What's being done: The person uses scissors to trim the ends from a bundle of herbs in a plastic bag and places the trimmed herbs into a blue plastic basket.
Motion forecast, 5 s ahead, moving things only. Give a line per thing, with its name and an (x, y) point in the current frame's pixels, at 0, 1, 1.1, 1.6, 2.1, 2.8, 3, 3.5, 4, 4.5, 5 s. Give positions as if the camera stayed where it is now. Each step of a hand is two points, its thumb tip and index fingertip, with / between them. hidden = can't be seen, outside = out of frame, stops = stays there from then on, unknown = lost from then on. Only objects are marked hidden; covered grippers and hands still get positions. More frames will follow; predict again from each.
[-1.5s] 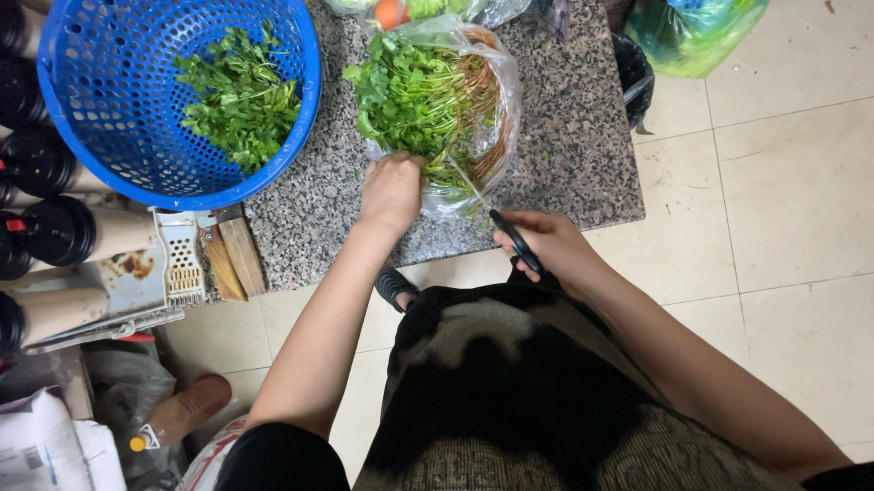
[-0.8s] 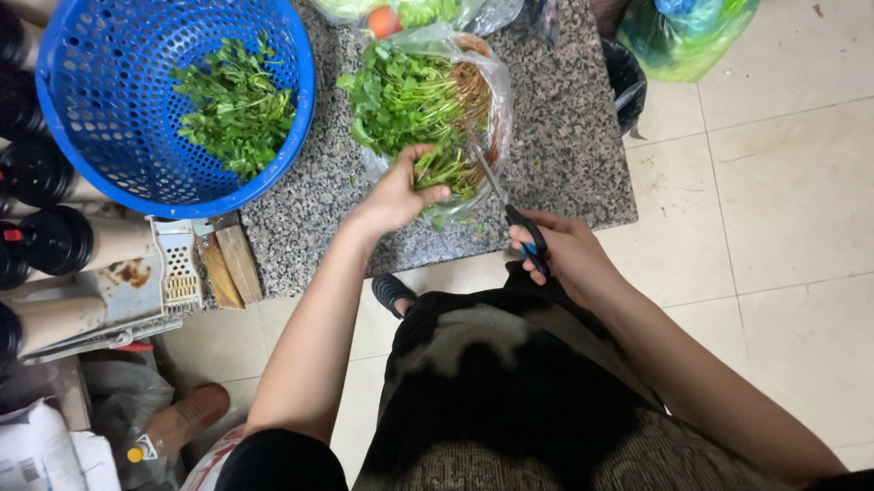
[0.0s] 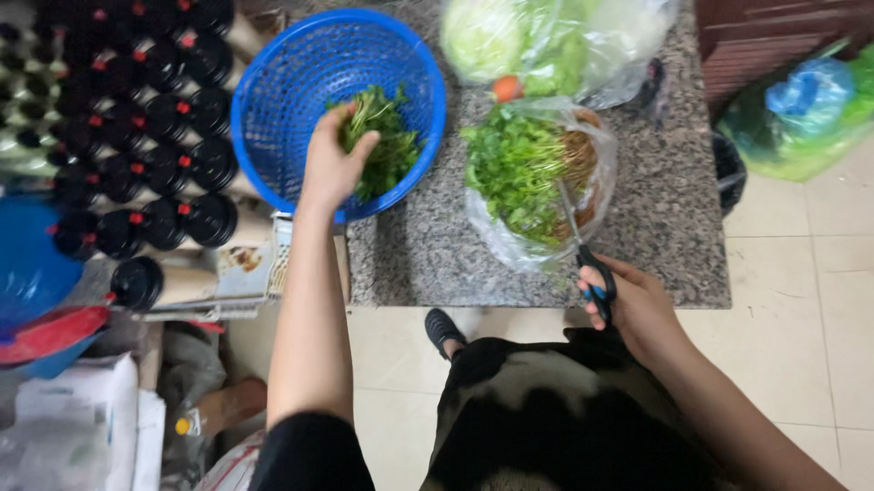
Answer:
small herb sprig: hidden hidden hidden hidden (507, 186) (481, 186) (370, 128) hidden hidden hidden hidden
left hand: (375, 134)/(352, 102) (512, 196)/(528, 182) (506, 195)/(522, 182) (496, 191)/(510, 180) (516, 193)/(514, 187) (503, 184)/(508, 184) (399, 132)/(388, 115) (517, 187)/(525, 171) (519, 194)/(524, 182) (531, 192)/(528, 180) (515, 186)/(515, 179)

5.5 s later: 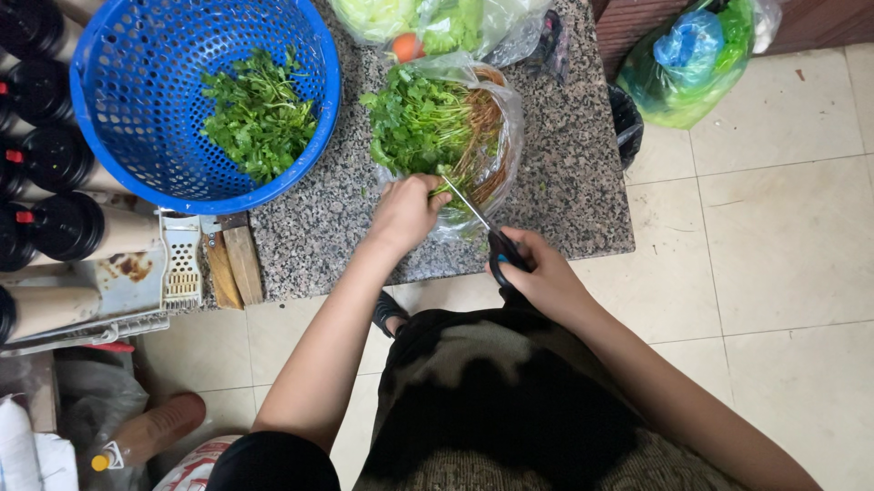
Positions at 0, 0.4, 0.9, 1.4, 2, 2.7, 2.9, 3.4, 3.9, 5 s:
black and blue scissors: (493, 235) (491, 236) (494, 239) (503, 235) (509, 235) (501, 234) (506, 231) (519, 228) stops
small bunch of green herbs: (434, 191) (441, 187) (450, 188) (441, 188) (435, 192) (422, 188) (421, 188) (309, 124) hidden hidden
left hand: (450, 197)/(442, 187) (450, 196)/(447, 187) (447, 197)/(447, 197) (450, 195)/(437, 182) (448, 198)/(439, 207) (438, 197)/(445, 190) (437, 197)/(444, 189) (335, 136)/(341, 122) (399, 156)/(406, 140) (457, 171)/(458, 157)
right hand: (496, 265)/(502, 234) (488, 265)/(493, 238) (492, 254)/(493, 247) (507, 249)/(504, 243) (512, 247)/(506, 252) (506, 250)/(500, 247) (513, 245)/(510, 254) (529, 242)/(524, 250) (532, 248)/(525, 257) (522, 257)/(516, 242)

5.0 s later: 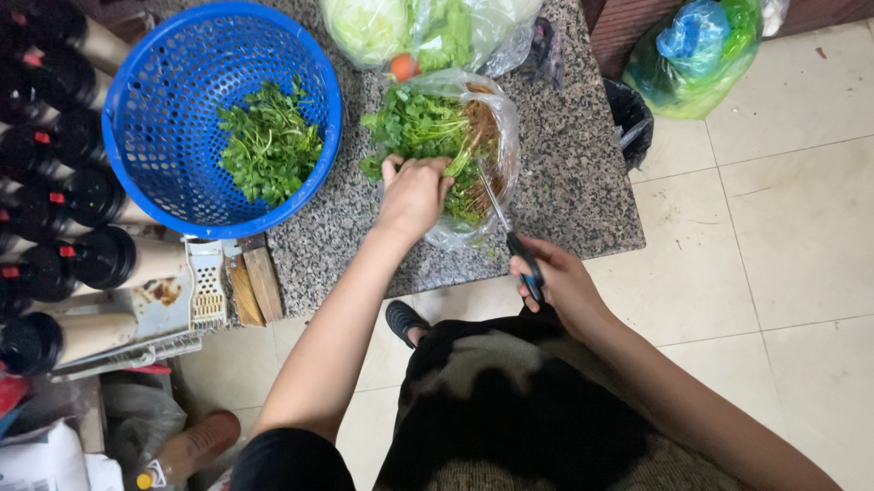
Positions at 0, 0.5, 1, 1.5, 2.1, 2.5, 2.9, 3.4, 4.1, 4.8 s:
black and blue scissors: (512, 236) (498, 241) (496, 245) (498, 247) (490, 234) (491, 235) (482, 253) (488, 251) stops
small bunch of green herbs: (426, 166) (430, 191) (430, 198) (433, 197) (378, 200) (397, 213) (417, 229) (418, 230) (422, 227) (423, 223)
left hand: (447, 180)/(448, 166) (445, 207)/(450, 193) (431, 216)/(435, 203) (423, 208)/(437, 200) (365, 188)/(381, 175) (383, 198)/(411, 183) (416, 207)/(437, 210) (423, 211)/(442, 211) (422, 206)/(428, 201) (439, 211)/(439, 207)
right hand: (516, 259)/(513, 244) (501, 261)/(502, 244) (498, 263)/(500, 251) (502, 264)/(501, 255) (507, 249)/(498, 249) (509, 261)/(499, 238) (494, 287)/(486, 255) (496, 275)/(492, 259) (496, 285)/(492, 258) (498, 277)/(498, 259)

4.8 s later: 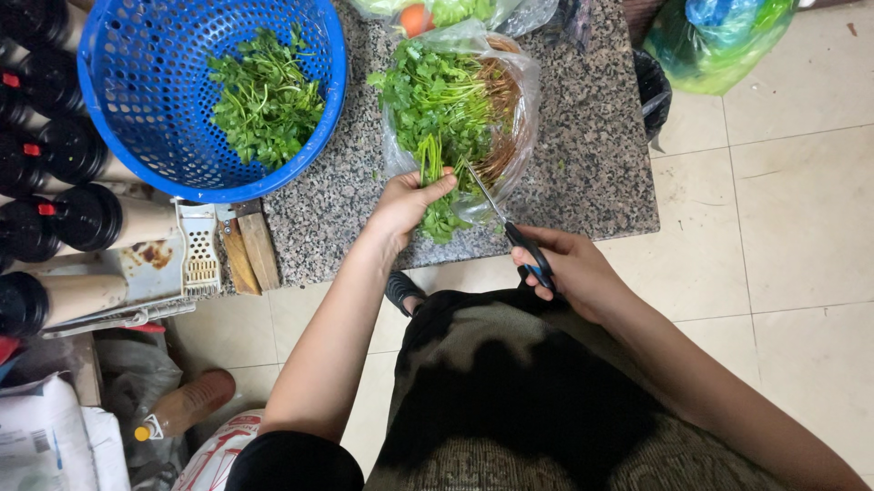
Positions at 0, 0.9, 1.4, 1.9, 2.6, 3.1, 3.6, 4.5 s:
black and blue scissors: (509, 226) (509, 221) (521, 201) (525, 198) (532, 204) (536, 209) (536, 211) (547, 180)
small bunch of green herbs: (437, 191) (397, 180) (236, 95) hidden hidden hidden hidden hidden
left hand: (455, 180)/(454, 175) (397, 161)/(407, 163) (276, 93)/(220, 57) (475, 218)/(468, 215) (452, 168)/(476, 158) (464, 119)/(466, 85) (456, 117)/(457, 90) (442, 109)/(446, 78)
right hand: (516, 253)/(514, 234) (522, 236)/(510, 234) (534, 215)/(528, 222) (536, 215)/(531, 222) (538, 222)/(530, 213) (544, 225)/(532, 215) (542, 230)/(531, 218) (549, 192)/(538, 191)

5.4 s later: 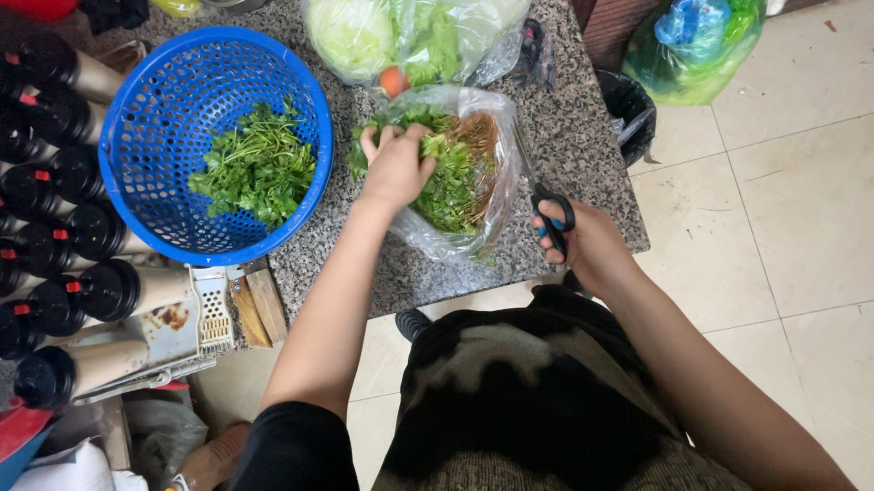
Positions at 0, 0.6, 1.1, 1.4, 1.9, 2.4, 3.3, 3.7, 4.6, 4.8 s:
black and blue scissors: (538, 191) (528, 211) (487, 211) (487, 208) (511, 243) (510, 244) (504, 249) (508, 257) (496, 250) (497, 252)
small bunch of green herbs: (407, 145) (403, 153) (402, 146) (393, 166) (431, 204) (440, 204) (446, 225) (433, 231) (432, 218) (431, 219)
left hand: (432, 160)/(429, 135) (420, 160)/(415, 137) (410, 146)/(407, 126) (393, 169)/(402, 161) (440, 197)/(449, 192) (445, 182)/(457, 185) (462, 232)/(463, 220) (454, 236)/(443, 221) (452, 231)/(436, 225) (452, 231)/(438, 232)
right hand: (544, 204)/(541, 213) (529, 220)/(522, 220) (484, 230)/(484, 215) (488, 225)/(486, 213) (523, 263)/(516, 245) (514, 270)/(511, 246) (506, 281)/(511, 247) (511, 288)/(511, 254) (502, 263)/(502, 259) (499, 267)/(500, 261)

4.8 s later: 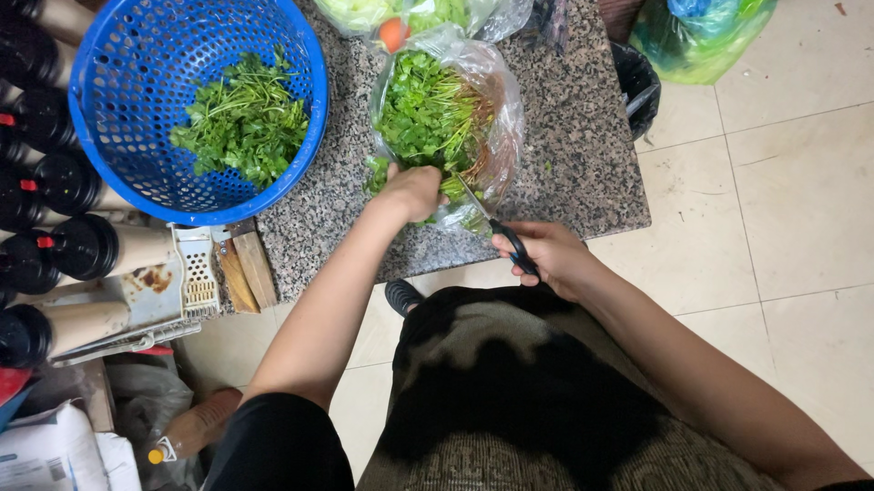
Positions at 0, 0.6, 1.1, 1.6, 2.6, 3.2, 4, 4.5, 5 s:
black and blue scissors: (494, 224) (493, 226) (495, 221) (506, 208) (503, 206) (505, 206) (503, 212) (529, 207) (506, 211)
small bunch of green herbs: (426, 187) (418, 188) (416, 184) (414, 191) (343, 184) hidden hidden hidden hidden
left hand: (448, 200)/(432, 200) (440, 200)/(424, 186) (428, 183)/(420, 158) (415, 186)/(434, 160) (354, 166)/(354, 153) (367, 139)/(369, 130) (436, 140)/(445, 119) (432, 137)/(441, 93) (465, 149)/(451, 113)
right hand: (497, 238)/(495, 233) (494, 245)/(499, 235) (500, 255)/(496, 221) (507, 238)/(506, 209) (506, 230)/(504, 213) (508, 233)/(509, 212) (508, 225)/(504, 227) (534, 214)/(532, 228) (510, 223)/(504, 224)

